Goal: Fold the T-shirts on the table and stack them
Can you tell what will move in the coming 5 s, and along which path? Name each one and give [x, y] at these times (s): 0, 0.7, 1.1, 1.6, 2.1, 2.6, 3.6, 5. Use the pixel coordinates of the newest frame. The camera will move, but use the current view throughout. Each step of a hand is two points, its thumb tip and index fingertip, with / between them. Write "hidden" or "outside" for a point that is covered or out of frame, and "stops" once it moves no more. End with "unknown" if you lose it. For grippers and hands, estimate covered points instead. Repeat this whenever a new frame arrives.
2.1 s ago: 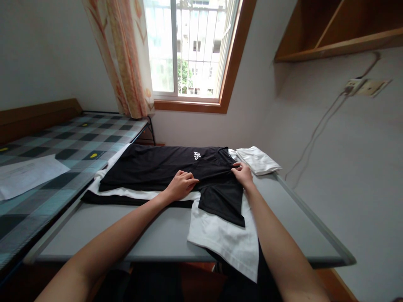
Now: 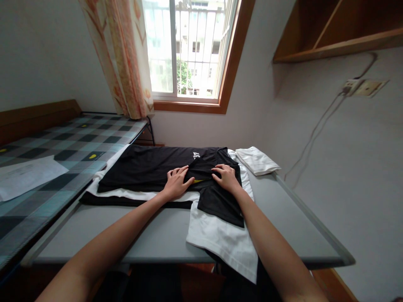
left hand: [194, 178]/[192, 170] [196, 186]/[198, 180] [195, 185]/[198, 181] [196, 184]/[198, 184] [194, 179]/[195, 178] [195, 184]/[196, 185] [193, 180]/[193, 174] [194, 182]/[195, 174]
right hand: [212, 174]/[211, 171] [202, 179]/[200, 170] [223, 169]/[222, 169] [208, 176]/[209, 179] [227, 168]/[227, 169] [228, 170]/[229, 172] [230, 171]/[228, 172] [227, 169]/[227, 170]

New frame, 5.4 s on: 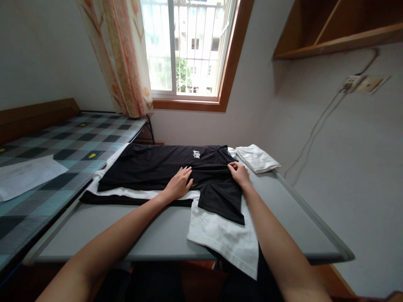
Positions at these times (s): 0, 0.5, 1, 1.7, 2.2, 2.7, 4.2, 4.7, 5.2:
left hand: [193, 179]/[194, 171] [192, 179]/[193, 172] [193, 180]/[193, 173] [193, 183]/[195, 174] [193, 184]/[196, 171] [194, 184]/[199, 175] [186, 175]/[182, 165] [192, 187]/[191, 185] [191, 182]/[188, 183]
right hand: [229, 165]/[228, 167] [228, 167]/[227, 165] [229, 168]/[228, 166] [230, 168]/[227, 166] [217, 167]/[217, 163] [216, 171]/[215, 165] [209, 180]/[208, 167] [212, 178]/[209, 177] [212, 175]/[209, 175]

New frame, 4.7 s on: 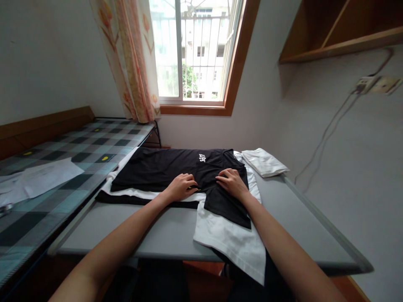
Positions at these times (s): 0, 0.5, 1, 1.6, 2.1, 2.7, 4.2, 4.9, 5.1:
left hand: [198, 189]/[197, 187] [197, 185]/[195, 186] [195, 185]/[194, 185] [195, 186]/[194, 187] [197, 183]/[195, 185] [183, 182]/[185, 182] [123, 185]/[129, 183] [114, 185]/[119, 186] [105, 189]/[110, 191]
right hand: [218, 181]/[215, 180] [218, 178]/[215, 178] [225, 176]/[222, 175] [230, 173]/[226, 173] [203, 186]/[202, 182] [202, 180]/[202, 181] [202, 181]/[202, 182] [201, 184]/[202, 187] [200, 188]/[201, 190]

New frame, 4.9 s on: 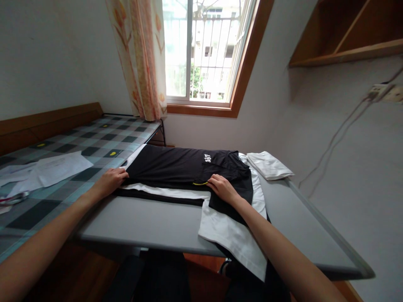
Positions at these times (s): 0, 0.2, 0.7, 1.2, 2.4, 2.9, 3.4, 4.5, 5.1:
black T-shirt with white lettering and yellow stripe: [190, 168] [188, 169] [177, 178] [184, 168] stops
left hand: [123, 179]/[127, 181] [115, 182]/[119, 184] [87, 199]/[87, 202] [128, 163]/[124, 164] [159, 165]/[155, 167] [180, 163]/[178, 165] [196, 165]/[193, 167] [158, 165]/[152, 167] [153, 162]/[147, 164]
right hand: [206, 184]/[207, 186] [205, 187]/[206, 189] [199, 205]/[201, 210] [193, 169]/[198, 172] [236, 175]/[235, 179] stops

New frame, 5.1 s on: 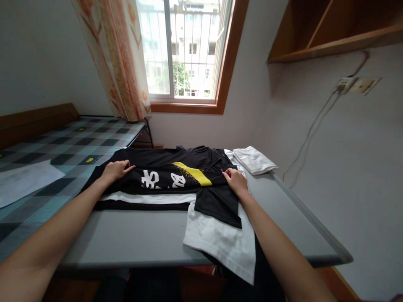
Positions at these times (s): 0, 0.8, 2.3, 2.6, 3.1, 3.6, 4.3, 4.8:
left hand: [134, 166]/[128, 169] [114, 166]/[116, 164] [182, 175]/[182, 168] [179, 177]/[179, 170] [172, 180]/[171, 169] stops
right hand: [224, 173]/[225, 176] [224, 173]/[225, 176] [213, 177]/[212, 171] [209, 182]/[208, 173] [219, 176]/[217, 174] [225, 176]/[223, 174] stops

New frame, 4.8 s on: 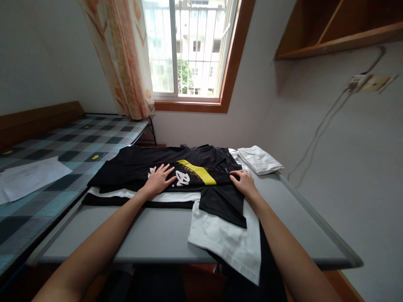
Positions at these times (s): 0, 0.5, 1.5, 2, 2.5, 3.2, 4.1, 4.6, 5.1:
right hand: [231, 176]/[229, 174] [231, 176]/[229, 174] [228, 176]/[226, 173] [231, 183]/[227, 175] [234, 181]/[229, 176] [233, 173]/[234, 170] [234, 176]/[238, 175] [249, 175]/[249, 173] [248, 176]/[248, 174]

